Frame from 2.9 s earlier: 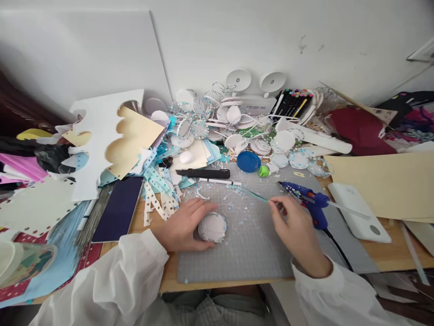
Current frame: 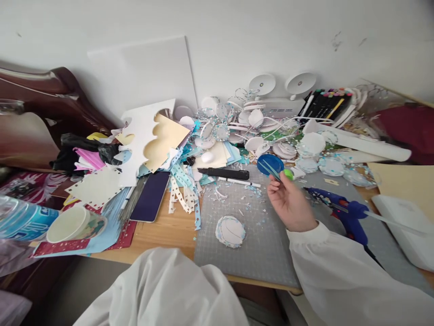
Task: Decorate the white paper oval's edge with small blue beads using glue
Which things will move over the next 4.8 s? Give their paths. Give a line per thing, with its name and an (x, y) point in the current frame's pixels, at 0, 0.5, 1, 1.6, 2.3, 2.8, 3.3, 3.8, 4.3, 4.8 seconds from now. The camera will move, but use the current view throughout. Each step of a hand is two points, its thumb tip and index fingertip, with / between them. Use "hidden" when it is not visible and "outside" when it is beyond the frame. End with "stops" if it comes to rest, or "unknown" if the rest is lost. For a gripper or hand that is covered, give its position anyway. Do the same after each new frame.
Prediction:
teal tweezers: (273, 172) (269, 177) (254, 190) (285, 185) (287, 188) (281, 188) (280, 186) (284, 184) (279, 185) (289, 183)
right hand: (281, 169)/(281, 174) (272, 174)/(275, 176) (247, 191)/(244, 190) (273, 185)/(275, 187) (273, 184)/(274, 186) (269, 186)/(271, 188) (268, 183)/(271, 188) (273, 180)/(277, 185) (269, 182)/(272, 186) (277, 180)/(282, 184)

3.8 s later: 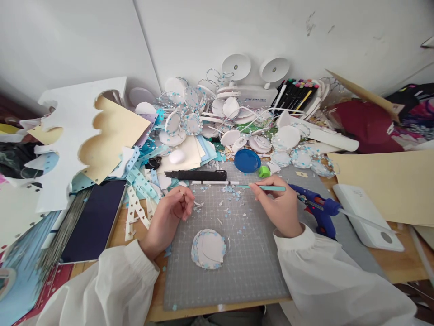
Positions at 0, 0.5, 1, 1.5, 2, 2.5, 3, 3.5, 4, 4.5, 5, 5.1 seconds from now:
teal tweezers: (263, 187) (258, 189) (269, 189) (242, 202) (240, 206) (239, 206) (239, 205) (244, 199) (215, 233) (198, 242) (177, 234) (177, 234)
tiny pale bead: hidden hidden (241, 188) (206, 204) (206, 210) (206, 210) (207, 211) (213, 203) (197, 204) (190, 204) (195, 207) (196, 207)
left hand: (184, 191)/(193, 200) (186, 192)/(193, 201) (191, 195)/(195, 203) (206, 207)/(209, 211) (208, 210)/(208, 214) (208, 211)/(209, 215) (209, 213)/(209, 216) (206, 209)/(209, 218) (195, 213)/(200, 231) (197, 213)/(193, 235) (195, 209)/(185, 232) (196, 210)/(185, 233)
right hand: (252, 185)/(256, 189) (247, 187)/(250, 190) (256, 186)/(262, 189) (232, 201)/(237, 205) (231, 206)/(236, 207) (230, 205)/(236, 207) (229, 204)/(236, 208) (237, 197)/(241, 199) (214, 235)/(211, 243) (224, 244)/(207, 240) (311, 228)/(326, 218) (307, 220)/(315, 216)

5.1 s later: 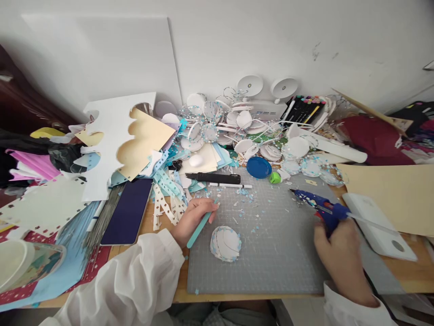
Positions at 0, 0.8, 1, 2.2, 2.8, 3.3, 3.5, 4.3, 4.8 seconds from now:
teal tweezers: (201, 224) (205, 231) (206, 231) (207, 233) (209, 235) (212, 228) (214, 224) (274, 189) (261, 200)
blue hot glue gun: (328, 210) (269, 192) (265, 197) (266, 197) (332, 198) (324, 202) stops
tiny pale bead: (218, 202) (224, 206) (227, 206) (228, 207) (223, 203) (233, 202) (236, 202) (251, 201) (242, 217)
left hand: (217, 205)/(208, 224) (223, 217)/(208, 229) (224, 218)/(205, 228) (225, 220)/(204, 226) (223, 215)/(216, 234) (220, 202)/(220, 223) (217, 198)/(219, 218) (229, 221)/(232, 225) (229, 230)/(228, 231)
right hand: (318, 224)/(326, 220) (262, 202)/(271, 209) (261, 206)/(268, 213) (263, 206)/(271, 215) (312, 201)/(320, 202) (315, 241)/(311, 237) (264, 229)/(253, 217) (268, 190)/(269, 190) (258, 200)/(257, 202)

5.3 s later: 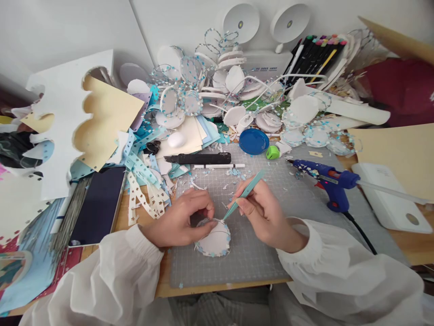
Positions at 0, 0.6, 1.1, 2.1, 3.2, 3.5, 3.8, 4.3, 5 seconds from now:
teal tweezers: (243, 196) (239, 196) (235, 195) (234, 194) (253, 171) (264, 172) (257, 178) (238, 192) (236, 194)
white paper oval with beaded edge: (213, 237) (213, 236) (213, 237) (213, 237) (218, 241) (220, 242) (216, 245) (212, 224) (217, 236)
left hand: (214, 221)/(209, 221) (215, 221)/(210, 221) (215, 222)/(209, 222) (216, 221)/(210, 221) (216, 228)/(224, 221) (217, 232)/(223, 225) (214, 232)/(228, 218) (209, 211)/(214, 207) (214, 216)/(220, 210)
right hand: (238, 198)/(237, 197) (234, 200)/(233, 199) (230, 197)/(231, 198) (230, 192)/(232, 194) (255, 174)/(254, 170) (267, 169)/(264, 168) (261, 175)/(260, 173) (243, 193)/(242, 191) (238, 191)/(236, 190)

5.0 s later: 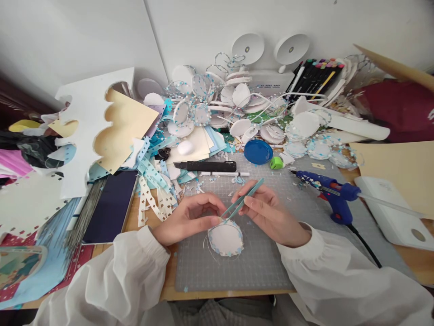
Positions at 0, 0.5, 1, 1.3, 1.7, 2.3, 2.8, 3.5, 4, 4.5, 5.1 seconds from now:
teal tweezers: (243, 200) (243, 202) (255, 191) (269, 177) (256, 186) (244, 196) (245, 198) (247, 204) (248, 203) (266, 182) (266, 191)
left hand: (222, 220)/(227, 214) (223, 224)/(228, 217) (225, 229)/(230, 225) (229, 237)/(234, 229) (218, 207)/(220, 218) (209, 197)/(214, 206) (216, 201)/(212, 210) (215, 207)/(209, 217) (215, 209)/(210, 220) (205, 193)/(203, 211) (214, 204)/(215, 204)
right hand: (245, 197)/(243, 196) (245, 199)/(241, 198) (258, 187)/(255, 184) (271, 175)/(271, 172) (257, 191)/(257, 185) (251, 199)/(252, 195) (245, 205)/(245, 201) (246, 209)/(248, 206) (250, 205)/(254, 200) (268, 182)/(267, 178) (261, 198)/(263, 193)

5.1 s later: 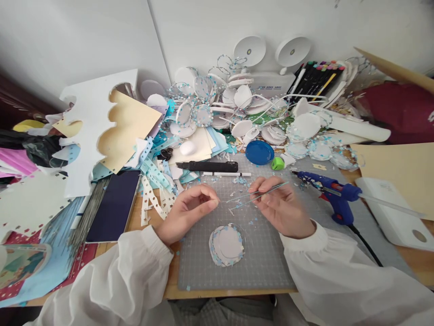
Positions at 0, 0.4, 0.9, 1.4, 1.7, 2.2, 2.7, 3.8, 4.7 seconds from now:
teal tweezers: (269, 190) (252, 200) (250, 201) (273, 174) (272, 174) (255, 191) (253, 196) (254, 195) (252, 191)
left hand: (217, 203)/(218, 203) (219, 205)/(222, 205) (217, 206)/(219, 207) (219, 218)/(224, 217) (226, 233)/(230, 237) (216, 198)/(205, 215) (217, 197)/(205, 216) (227, 214)/(228, 214) (228, 216)/(227, 220)
right hand: (264, 197)/(265, 192) (252, 205)/(254, 200) (250, 206)/(251, 201) (280, 167)/(277, 168) (275, 174)/(270, 174) (253, 192)/(249, 196) (251, 200)/(246, 202) (256, 194)/(251, 194) (251, 194)/(255, 188)

